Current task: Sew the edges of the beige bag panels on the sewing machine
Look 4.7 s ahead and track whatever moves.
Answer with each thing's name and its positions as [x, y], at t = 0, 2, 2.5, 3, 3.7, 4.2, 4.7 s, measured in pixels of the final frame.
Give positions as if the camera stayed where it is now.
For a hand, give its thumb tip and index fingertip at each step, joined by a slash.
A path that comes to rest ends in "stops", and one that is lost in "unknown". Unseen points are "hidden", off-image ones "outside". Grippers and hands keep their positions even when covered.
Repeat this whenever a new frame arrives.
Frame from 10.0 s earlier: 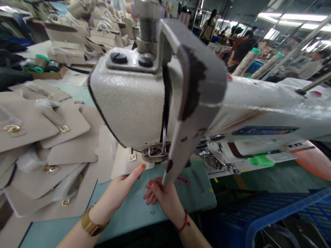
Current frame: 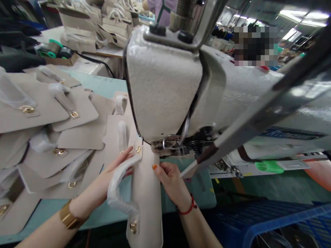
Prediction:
beige bag panel with wrapped handle: [144, 196] [95, 186] [78, 177] stops
beige bag panel with wrapped handle: [118, 141] [118, 141] [105, 147] [108, 183] [133, 223] [122, 227] outside
left hand: [130, 161]/[131, 149] [120, 149]/[120, 138] [124, 118]/[125, 107] [124, 170]/[123, 174] [132, 224]/[133, 205] [122, 221]/[121, 211] [77, 241]/[99, 228]

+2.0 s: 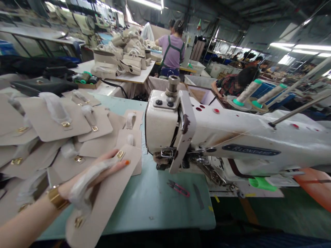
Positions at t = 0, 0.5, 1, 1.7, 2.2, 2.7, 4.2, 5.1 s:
beige bag panel with wrapped handle: [101, 193] [89, 182] stops
beige bag panel with wrapped handle: [132, 148] [120, 155] [119, 183] [133, 223] [126, 222] outside outside [106, 223]
left hand: [128, 158]/[128, 150] [133, 133]/[135, 124] [129, 177]/[127, 181] [131, 231]/[133, 215] [121, 229]/[122, 218] [86, 237]/[102, 230] [65, 228]/[84, 214] [80, 215]/[87, 205]

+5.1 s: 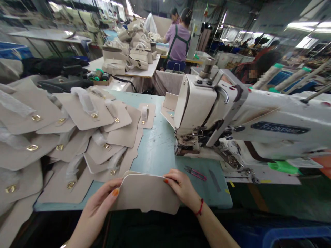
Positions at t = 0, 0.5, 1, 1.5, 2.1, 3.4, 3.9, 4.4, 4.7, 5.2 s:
beige bag panel with wrapped handle: [146, 192] [148, 192] [150, 192] [150, 192] [150, 192] [153, 193] [157, 198] [139, 177] [157, 187] [154, 175]
left hand: [119, 189]/[122, 183] [126, 186]/[126, 182] [130, 185]/[130, 183] [136, 188]/[137, 184] [139, 190]/[140, 188] [146, 189]/[150, 189] [153, 191]/[160, 188] [120, 196]/[126, 179] [157, 224]/[164, 209] [160, 188]/[158, 182]
right hand: [165, 179]/[162, 181] [161, 181]/[154, 180] [156, 180]/[149, 178] [153, 179]/[148, 179] [153, 180]/[146, 180] [155, 181]/[146, 180] [157, 185]/[149, 187] [186, 183]/[183, 181] [169, 202]/[162, 195] [170, 190]/[162, 185]

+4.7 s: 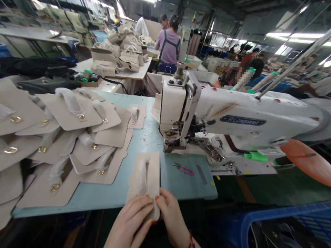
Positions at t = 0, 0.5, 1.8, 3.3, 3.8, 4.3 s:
beige bag panel with wrapped handle: [145, 183] [142, 171] [152, 144] [152, 141] [147, 130] [140, 137]
left hand: [144, 216]/[150, 202] [147, 182]/[146, 178] [158, 139]/[158, 140] [161, 141]/[158, 143] [160, 144]/[158, 145] [162, 145]/[163, 152]
right hand: [156, 195]/[150, 190] [156, 183]/[149, 179] [163, 146]/[161, 158] [164, 149]/[158, 154] [161, 155]/[156, 159] [167, 157]/[163, 162]

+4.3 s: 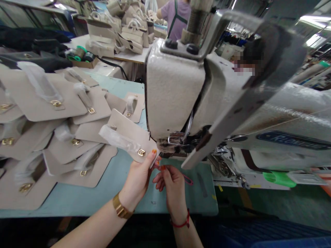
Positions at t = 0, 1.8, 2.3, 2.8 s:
beige bag panel with wrapped handle: [129, 138] [76, 114] hidden hidden
pink thread snips: [187, 180] [150, 155] [180, 179] hidden
left hand: [157, 152]/[157, 159] [97, 125]/[104, 126] unknown
right hand: [163, 166]/[157, 171] [152, 161]/[153, 160] [178, 182]/[175, 185] [169, 164]/[164, 172]

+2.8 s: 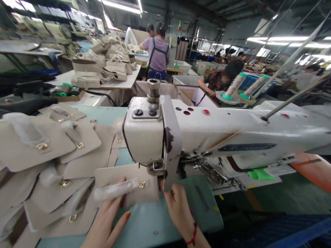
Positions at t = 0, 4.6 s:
beige bag panel with wrapped handle: [126, 186] [126, 177]
left hand: [126, 213]/[129, 192] [143, 187]/[149, 190]
right hand: [164, 184]/[160, 194] [152, 172]/[149, 187]

